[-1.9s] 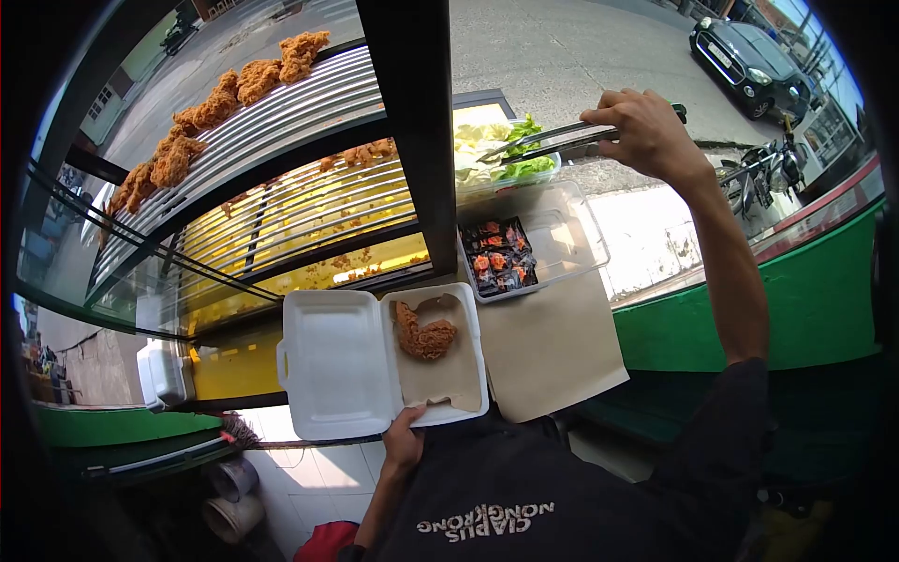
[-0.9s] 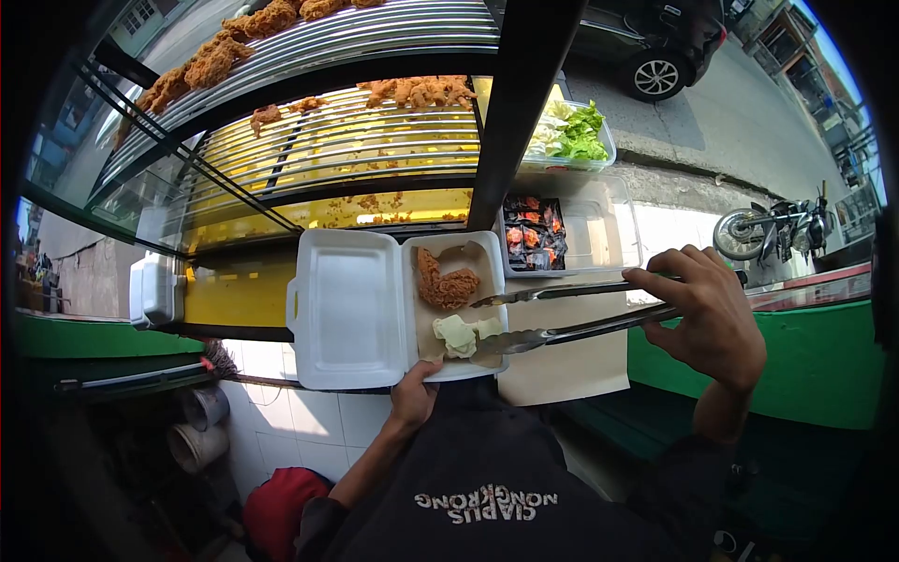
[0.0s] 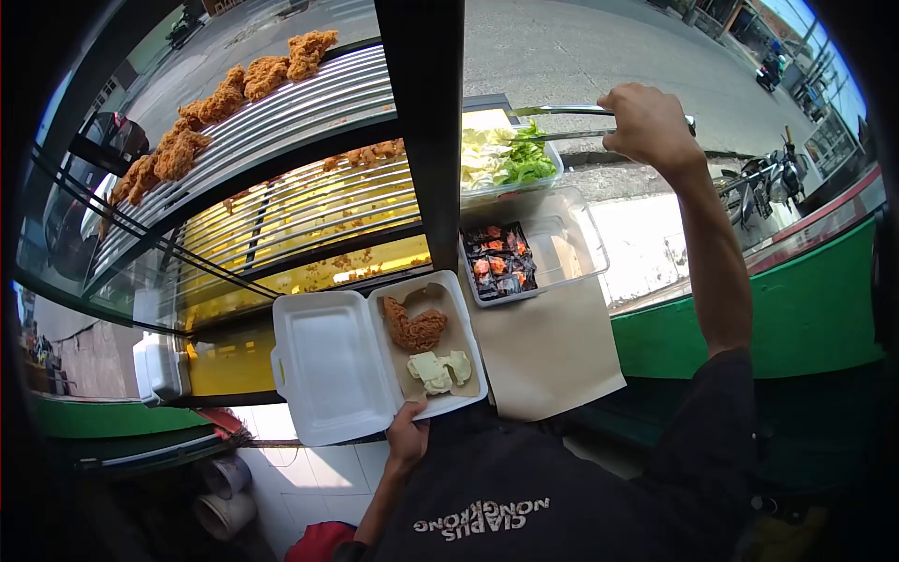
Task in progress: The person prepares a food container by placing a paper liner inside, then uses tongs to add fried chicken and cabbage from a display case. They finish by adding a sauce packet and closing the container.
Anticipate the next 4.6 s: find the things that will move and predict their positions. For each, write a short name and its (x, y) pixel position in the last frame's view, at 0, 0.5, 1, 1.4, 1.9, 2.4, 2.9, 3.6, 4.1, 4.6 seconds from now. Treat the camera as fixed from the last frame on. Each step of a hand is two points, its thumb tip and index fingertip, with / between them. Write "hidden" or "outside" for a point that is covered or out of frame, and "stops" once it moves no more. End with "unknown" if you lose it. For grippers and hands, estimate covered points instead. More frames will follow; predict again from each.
white foam clamshell container: (379, 355) (387, 355) (400, 349) (392, 354) (384, 360) (394, 355) (390, 348) (391, 349) stops
metal tongs: (590, 122) (586, 127) (513, 346) (591, 206) (552, 147) (571, 144) (531, 326) (555, 121) (545, 133) (563, 132)
left hand: (416, 399)/(418, 399) (420, 399)/(424, 399) (438, 402)/(446, 401) (430, 406)/(437, 403) (419, 409)/(420, 393) (426, 405)/(431, 400) (435, 397)/(437, 388) (423, 405)/(434, 388) (427, 406)/(433, 394) (429, 402)/(435, 396)
right hand: (618, 129)/(605, 100) (653, 152)/(643, 128) (581, 346)/(569, 320) (650, 224)/(644, 200) (599, 164)/(596, 145) (626, 159)/(625, 145) (594, 345)/(594, 317) (598, 138)/(600, 115) (582, 145)/(581, 128) (610, 147)/(608, 138)

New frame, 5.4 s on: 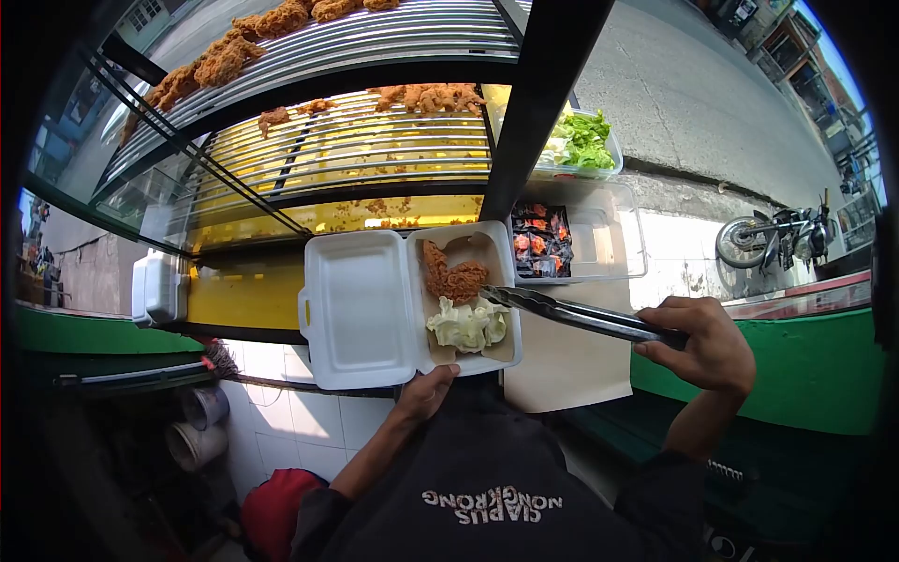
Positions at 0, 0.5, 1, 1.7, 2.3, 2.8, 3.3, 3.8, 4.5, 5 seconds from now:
white foam clamshell container: (412, 303) (388, 310) (277, 331) (242, 318) (250, 319) (244, 328) (275, 326) (310, 309) (319, 299) (339, 310)
metal tongs: (583, 316) (532, 331) (424, 236) (408, 227) stops
sliding glass door: (176, 183) (176, 183) (176, 183) (176, 183) (176, 183) (191, 153) (256, 127) (365, 95) (338, 118) (338, 118)
pale cabbage pieces: (466, 325) (440, 330) (317, 344) (272, 335) (282, 338) (280, 344) (317, 343) (354, 335) (361, 330) (378, 340)
left hand: (448, 370)/(449, 340) (427, 370)/(426, 342) (306, 378)/(313, 350) (261, 363)/(263, 364) (263, 369)/(273, 364) (269, 379)/(276, 371) (304, 382)/(307, 356) (333, 378)/(339, 357) (341, 359)/(348, 354) (352, 378)/(356, 372)
right hand: (644, 352)/(641, 323) (584, 360)/(578, 328) (426, 271)/(437, 239) (383, 221)/(402, 182) (207, 242)/(213, 242) (182, 214)/(188, 209) (247, 191)/(260, 186) (380, 172)/(391, 170) (525, 250)/(545, 239) (528, 251)/(542, 252)

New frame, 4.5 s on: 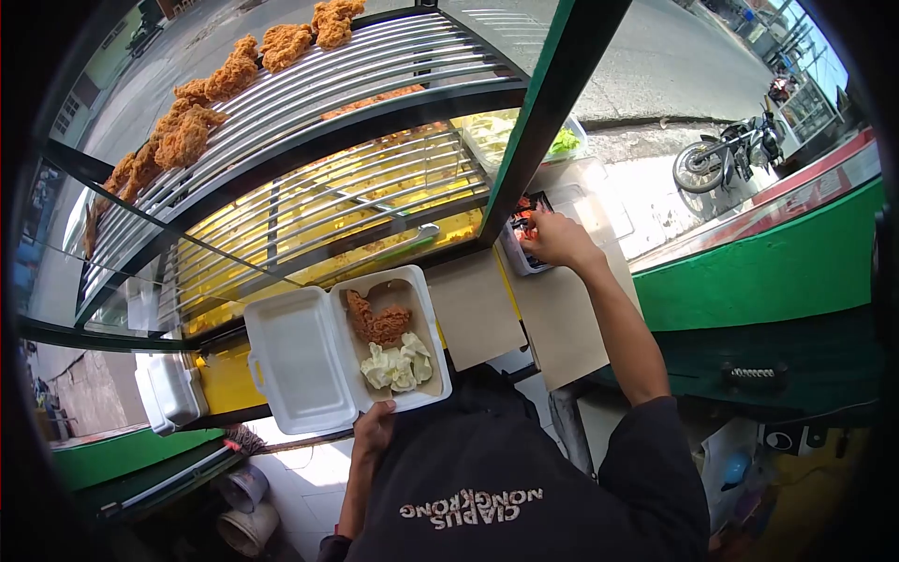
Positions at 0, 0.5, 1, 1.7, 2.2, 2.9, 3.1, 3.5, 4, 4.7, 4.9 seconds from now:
white foam clamshell container: (347, 350) (362, 353) (350, 357) (351, 358) (347, 358) (363, 354) (379, 349) (379, 365) (312, 448) (228, 502) (182, 480)
black and orange sauce packet: hidden (527, 225) (534, 254) (392, 316) (405, 318) (397, 321) hidden hidden hidden hidden hidden
left hand: (388, 399)/(392, 392) (398, 412)/(399, 406) (396, 414)/(397, 409) (393, 405)/(396, 410) (388, 399)/(391, 387) (322, 373)/(327, 355) (373, 359)/(340, 340) (380, 379)/(346, 368) (327, 470)/(314, 458) (229, 523)/(221, 502) (177, 504)/(177, 490)
right hand: (524, 242)/(537, 227) (526, 242)/(538, 239) (531, 258)/(540, 235) (400, 330)/(403, 323) (418, 318)/(421, 303) (418, 334)/(417, 338) (426, 328)/(417, 333) (415, 346)/(415, 348) (323, 420)/(323, 413) (213, 483)/(209, 461) (171, 457)/(170, 435)

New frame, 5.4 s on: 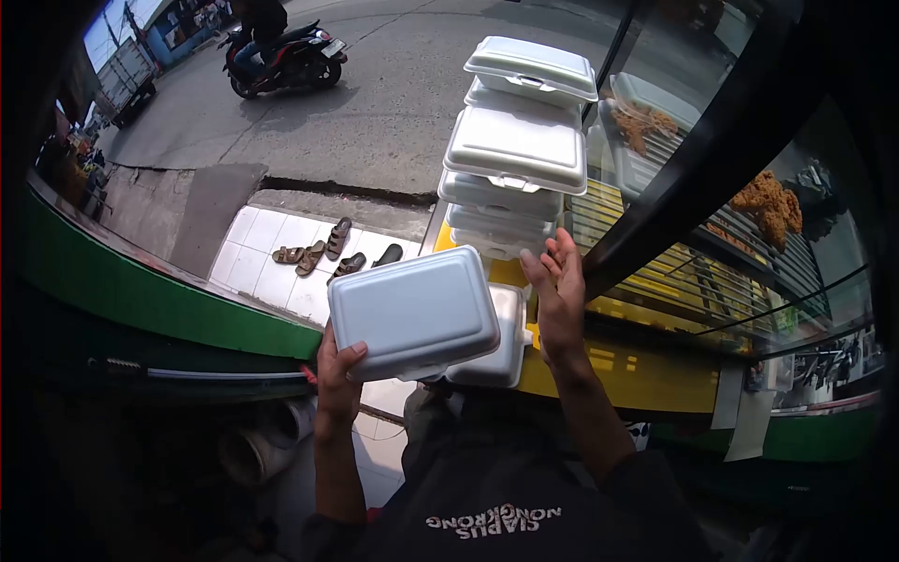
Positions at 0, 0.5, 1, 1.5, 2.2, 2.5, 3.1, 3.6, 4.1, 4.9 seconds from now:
white foam clamshell container: (413, 313) (408, 259) (427, 251) (412, 233) (399, 177) (447, 159) (487, 183) (496, 178) (501, 175) (504, 172)
white foam clamshell container: (517, 146) (519, 146) (514, 148) (509, 141) (531, 160) (548, 162) (517, 127) (528, 125) (532, 119) (519, 117)
left hand: (358, 349)/(353, 306) (350, 272)/(359, 244) (371, 255)/(381, 229) (349, 240)/(364, 218) (330, 189)/(358, 189) (391, 160)/(409, 163) (450, 142)/(454, 143) (457, 145)/(454, 124) (468, 173)/(452, 113) (432, 195)/(400, 136)
right hand: (517, 258)/(546, 233) (552, 157)/(569, 189) (538, 154)/(568, 189) (556, 162)/(564, 181) (570, 201)/(554, 202) (581, 215)/(556, 205) (568, 145)/(581, 170) (574, 141)/(587, 174) (592, 152)/(591, 150) (454, 290)/(466, 267)

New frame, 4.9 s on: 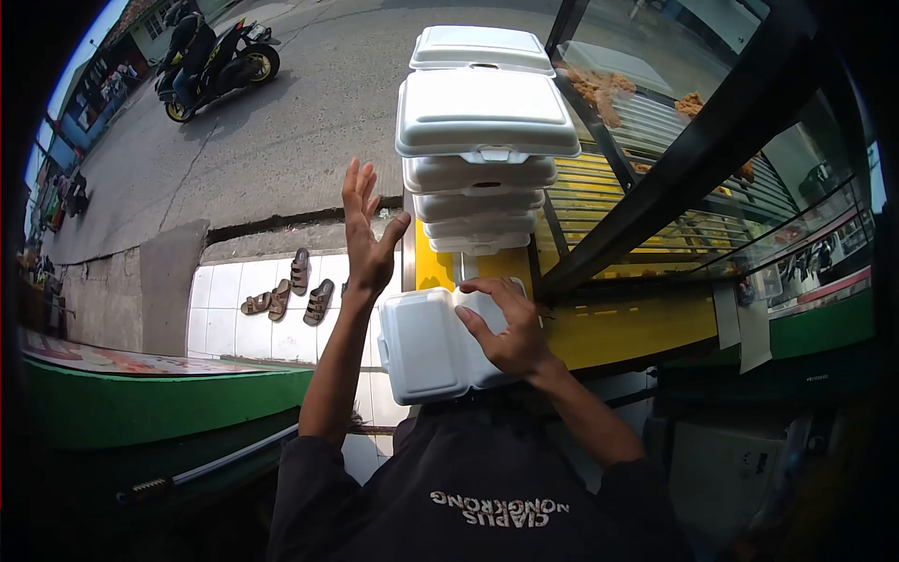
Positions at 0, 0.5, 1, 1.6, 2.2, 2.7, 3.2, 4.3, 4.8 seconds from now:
white foam clamshell container: (457, 337) (457, 337) (457, 337) (457, 337) (460, 345) (449, 346) (662, 364) (716, 361) (676, 334)
left hand: (414, 217)/(357, 161) (392, 371)/(385, 350) (394, 376)/(385, 354) (391, 373)/(391, 361) (392, 379)/(394, 358) (430, 381)/(394, 334) (431, 367)/(399, 330) (697, 347)/(693, 340) (651, 333)/(637, 318)
right hand: (467, 310)/(471, 283) (430, 409)/(396, 365) (412, 413)/(397, 371) unknown

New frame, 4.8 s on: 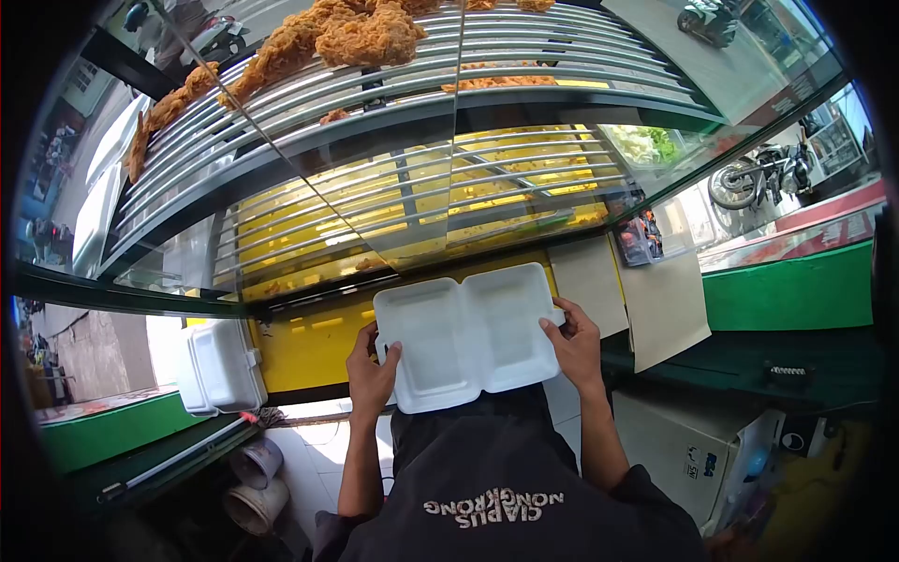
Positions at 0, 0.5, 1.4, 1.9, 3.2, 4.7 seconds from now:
brown paper liner: (587, 281) (587, 281) (587, 281) (587, 281) (594, 280) (533, 316)
sliding glass door: (499, 126) (499, 126) (420, 137) (323, 164) (245, 204) (245, 204)
left hand: (397, 346)/(379, 325) (392, 328)/(377, 315) (392, 330)/(388, 318) (392, 326)/(383, 310) (607, 334)/(608, 303) (509, 318)/(494, 313)
right hand: (543, 324)/(553, 304) (686, 211)/(698, 186) (519, 230)/(535, 174) (406, 296)/(389, 239) (613, 324)/(604, 312) (568, 302)/(570, 303)

